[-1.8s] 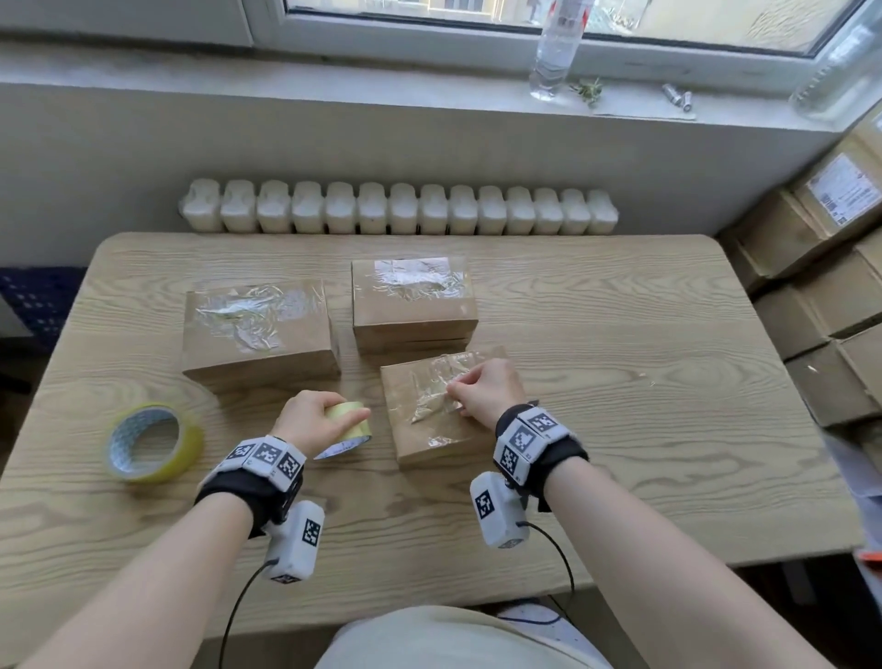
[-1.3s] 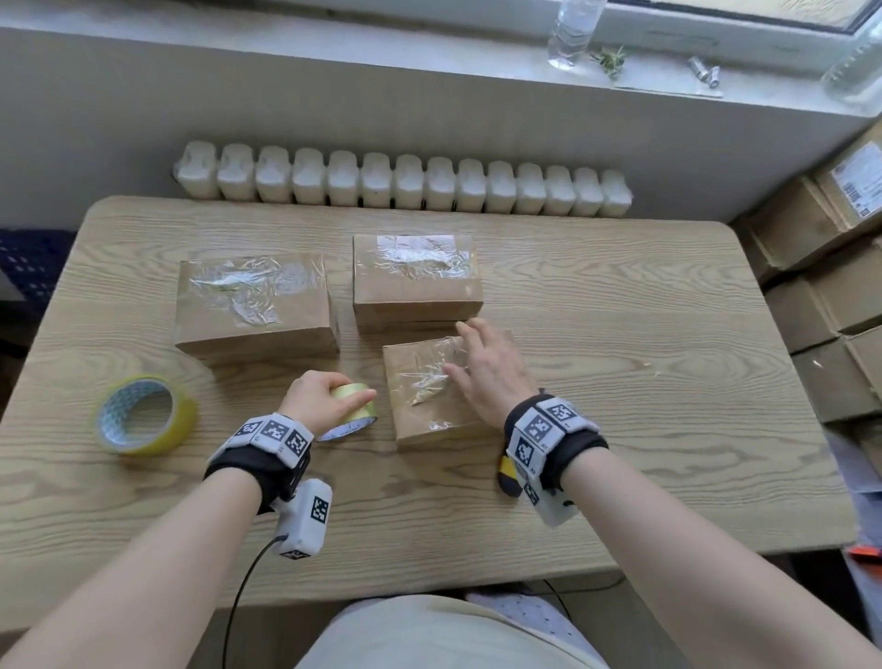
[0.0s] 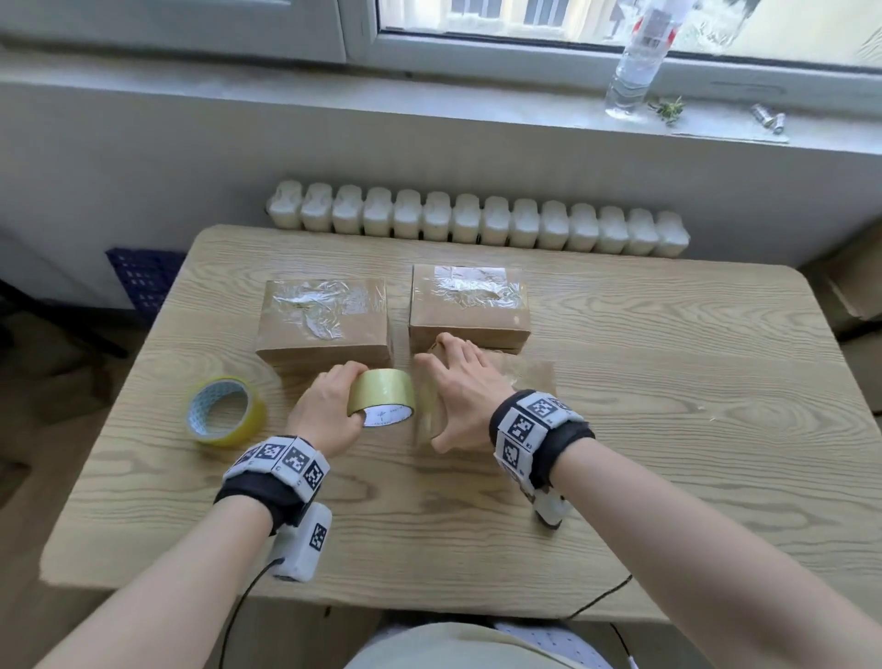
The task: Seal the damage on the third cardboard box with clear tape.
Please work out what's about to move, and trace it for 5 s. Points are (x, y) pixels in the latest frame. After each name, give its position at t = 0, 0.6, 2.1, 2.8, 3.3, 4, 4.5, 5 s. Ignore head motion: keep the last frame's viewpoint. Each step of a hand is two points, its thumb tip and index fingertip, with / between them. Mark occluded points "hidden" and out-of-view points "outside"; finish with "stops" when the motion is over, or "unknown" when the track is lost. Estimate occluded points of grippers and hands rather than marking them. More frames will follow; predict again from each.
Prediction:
small taped cardboard box: (482, 400) (470, 390) (494, 386) (489, 390) (450, 385) (470, 415) stops
thin tape roll with white core: (382, 397) (450, 334) (428, 360) (425, 359) (423, 326) (504, 398) (461, 384) (437, 381)
left hand: (359, 413)/(366, 374) (420, 340)/(424, 305) (388, 361)/(414, 328) (387, 368)/(412, 310) (385, 325)/(398, 275) (470, 400)/(485, 363) (430, 390)/(437, 347) (406, 391)/(417, 347)
right hand: (436, 443)/(421, 358) (473, 416)/(507, 308) (449, 405)/(458, 332) (447, 410)/(473, 312) (448, 407)/(466, 318) (508, 472)/(539, 378) (509, 466)/(533, 373) (509, 466)/(531, 372)

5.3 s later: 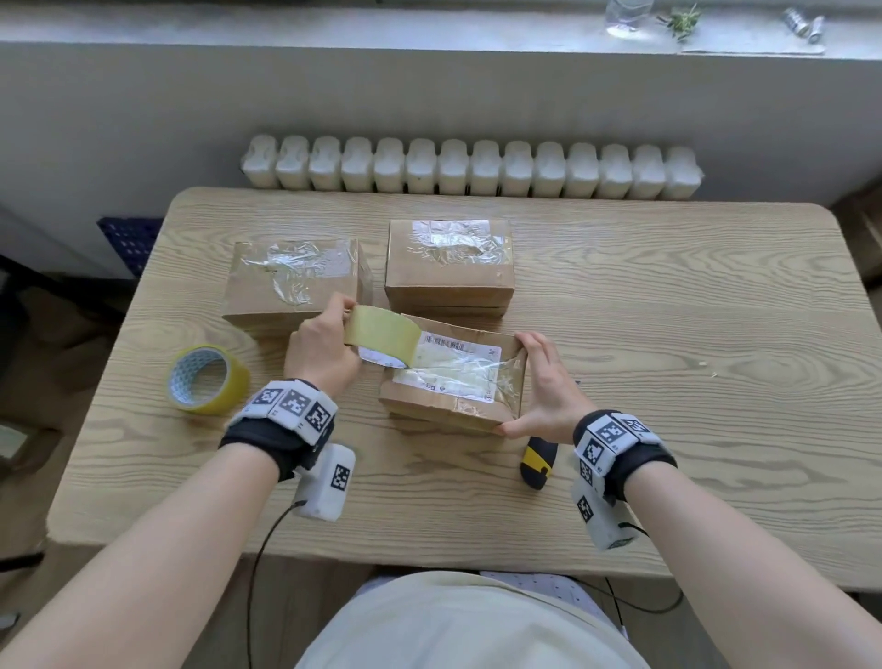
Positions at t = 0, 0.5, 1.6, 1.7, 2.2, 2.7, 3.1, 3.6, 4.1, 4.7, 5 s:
small taped cardboard box: (453, 372) (457, 373) (452, 373) (454, 372) (454, 373) (452, 374) (448, 373) (426, 368) (437, 372) (483, 367) (496, 365)
thin tape roll with white core: (382, 337) (354, 349) (346, 363) (351, 366) (348, 371) (343, 373) (343, 374) (334, 338) (413, 305) (422, 309) (406, 316)
left hand: (348, 343)/(354, 307) (311, 362)/(331, 318) (308, 384)/(322, 338) (311, 386)/(327, 339) (312, 392)/(323, 347) (311, 395)/(320, 352) (310, 397)/(322, 352) (298, 353)/(303, 297) (373, 309)/(389, 260) (369, 319)/(431, 254) (346, 338)/(421, 277)
right hand: (496, 429)/(519, 332) (506, 426)/(522, 327) (486, 419)/(492, 341) (487, 415)/(495, 341) (447, 420)/(453, 350) (406, 430)/(404, 365) (381, 436)/(379, 336) (377, 406)/(375, 299) (417, 391)/(469, 275) (496, 408)/(533, 300) (508, 414)/(541, 303)

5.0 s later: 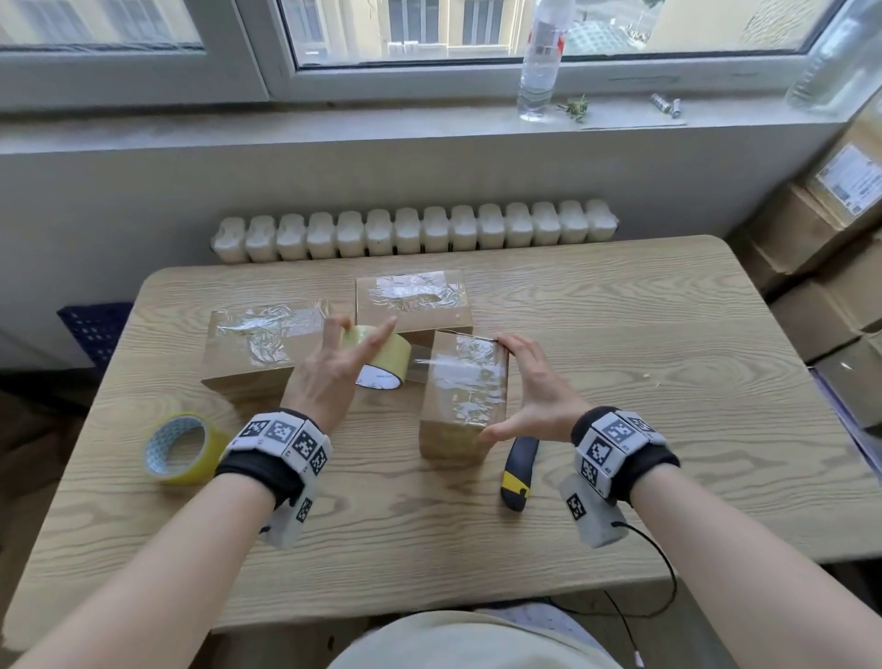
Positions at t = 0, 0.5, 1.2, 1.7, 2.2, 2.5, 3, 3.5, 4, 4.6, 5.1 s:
small taped cardboard box: (463, 392) (461, 393) (455, 402) (397, 403) (431, 413) (427, 409) (430, 410) (436, 407) stops
thin tape roll with white core: (378, 357) (382, 374) (380, 383) (374, 356) (458, 399) (448, 392) (388, 387) (365, 387) (361, 387) (362, 392) (369, 397)
black and yellow utility knife: (522, 462) (522, 462) (522, 462) (522, 462) (522, 462) (522, 462) (522, 462) (522, 462) (521, 456) (532, 442) (474, 425)
left hand: (324, 384)/(388, 320) (330, 398)/(388, 337) (337, 404)/(383, 337) (344, 369)/(352, 322) (427, 409)/(435, 370) (413, 401)/(427, 368) (390, 399)/(396, 359) (396, 380)/(399, 375) (398, 385)/(399, 376) (397, 372)/(396, 373) (403, 363)/(399, 369)
right hand: (479, 434)/(495, 333) (477, 438)/(497, 333) (418, 439)/(427, 324) (401, 430)/(421, 330) (469, 468)/(490, 371) (461, 467)/(480, 369) (473, 462)/(484, 367) (485, 459)/(488, 362) (508, 440)/(543, 410) (517, 432)/(548, 420) (472, 405)/(465, 401)

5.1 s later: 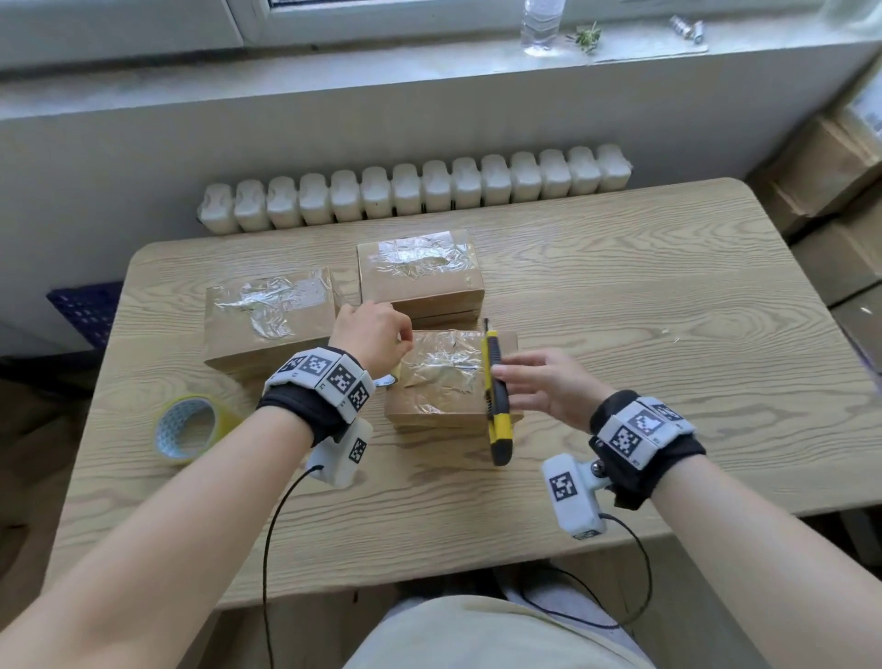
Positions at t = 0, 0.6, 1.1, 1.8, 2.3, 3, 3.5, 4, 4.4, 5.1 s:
small taped cardboard box: (449, 377) (449, 377) (449, 377) (449, 377) (449, 377) (452, 372) (453, 374) (452, 377) (450, 367) (587, 290)
thin tape roll with white core: (383, 370) (390, 374) (371, 375) (341, 400) (338, 416) stops
black and yellow utility knife: (496, 395) (433, 421) (458, 456) (562, 394) (550, 406) (556, 417) stops
left hand: (415, 332)/(412, 339) (410, 332)/(411, 338) (392, 333)/(391, 338) (357, 394)/(348, 393) (373, 432)/(374, 414) (409, 405)/(414, 368) (398, 406)/(395, 357) (398, 401)/(407, 362) (394, 412)/(386, 375) (529, 333)/(521, 295)
right hand: (492, 373)/(484, 369) (425, 396)/(423, 399) (448, 443)/(443, 431) (545, 393)/(553, 376) (537, 408)/(547, 391) (463, 401)/(482, 349) (416, 417)/(411, 370) (498, 395)/(513, 352) (509, 396)/(508, 348) (649, 322)/(643, 288)

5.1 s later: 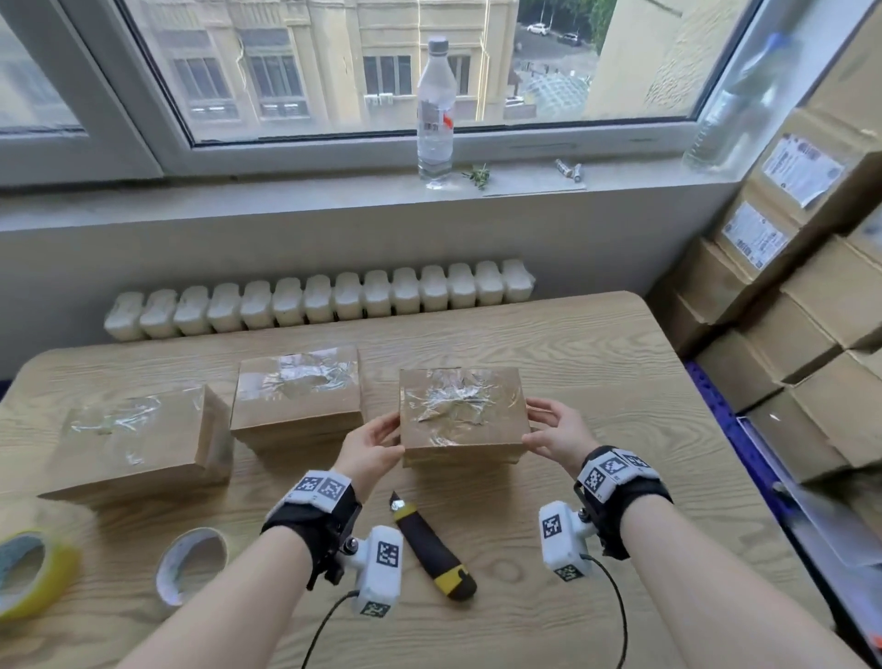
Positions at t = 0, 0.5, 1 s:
small taped cardboard box: (463, 412) (444, 380) (440, 376)
left hand: (399, 460)/(399, 416) (387, 423)/(381, 386) (391, 403)/(389, 390)
right hand: (525, 447)/(525, 408) (504, 409)/(500, 376) (492, 402)/(497, 389)

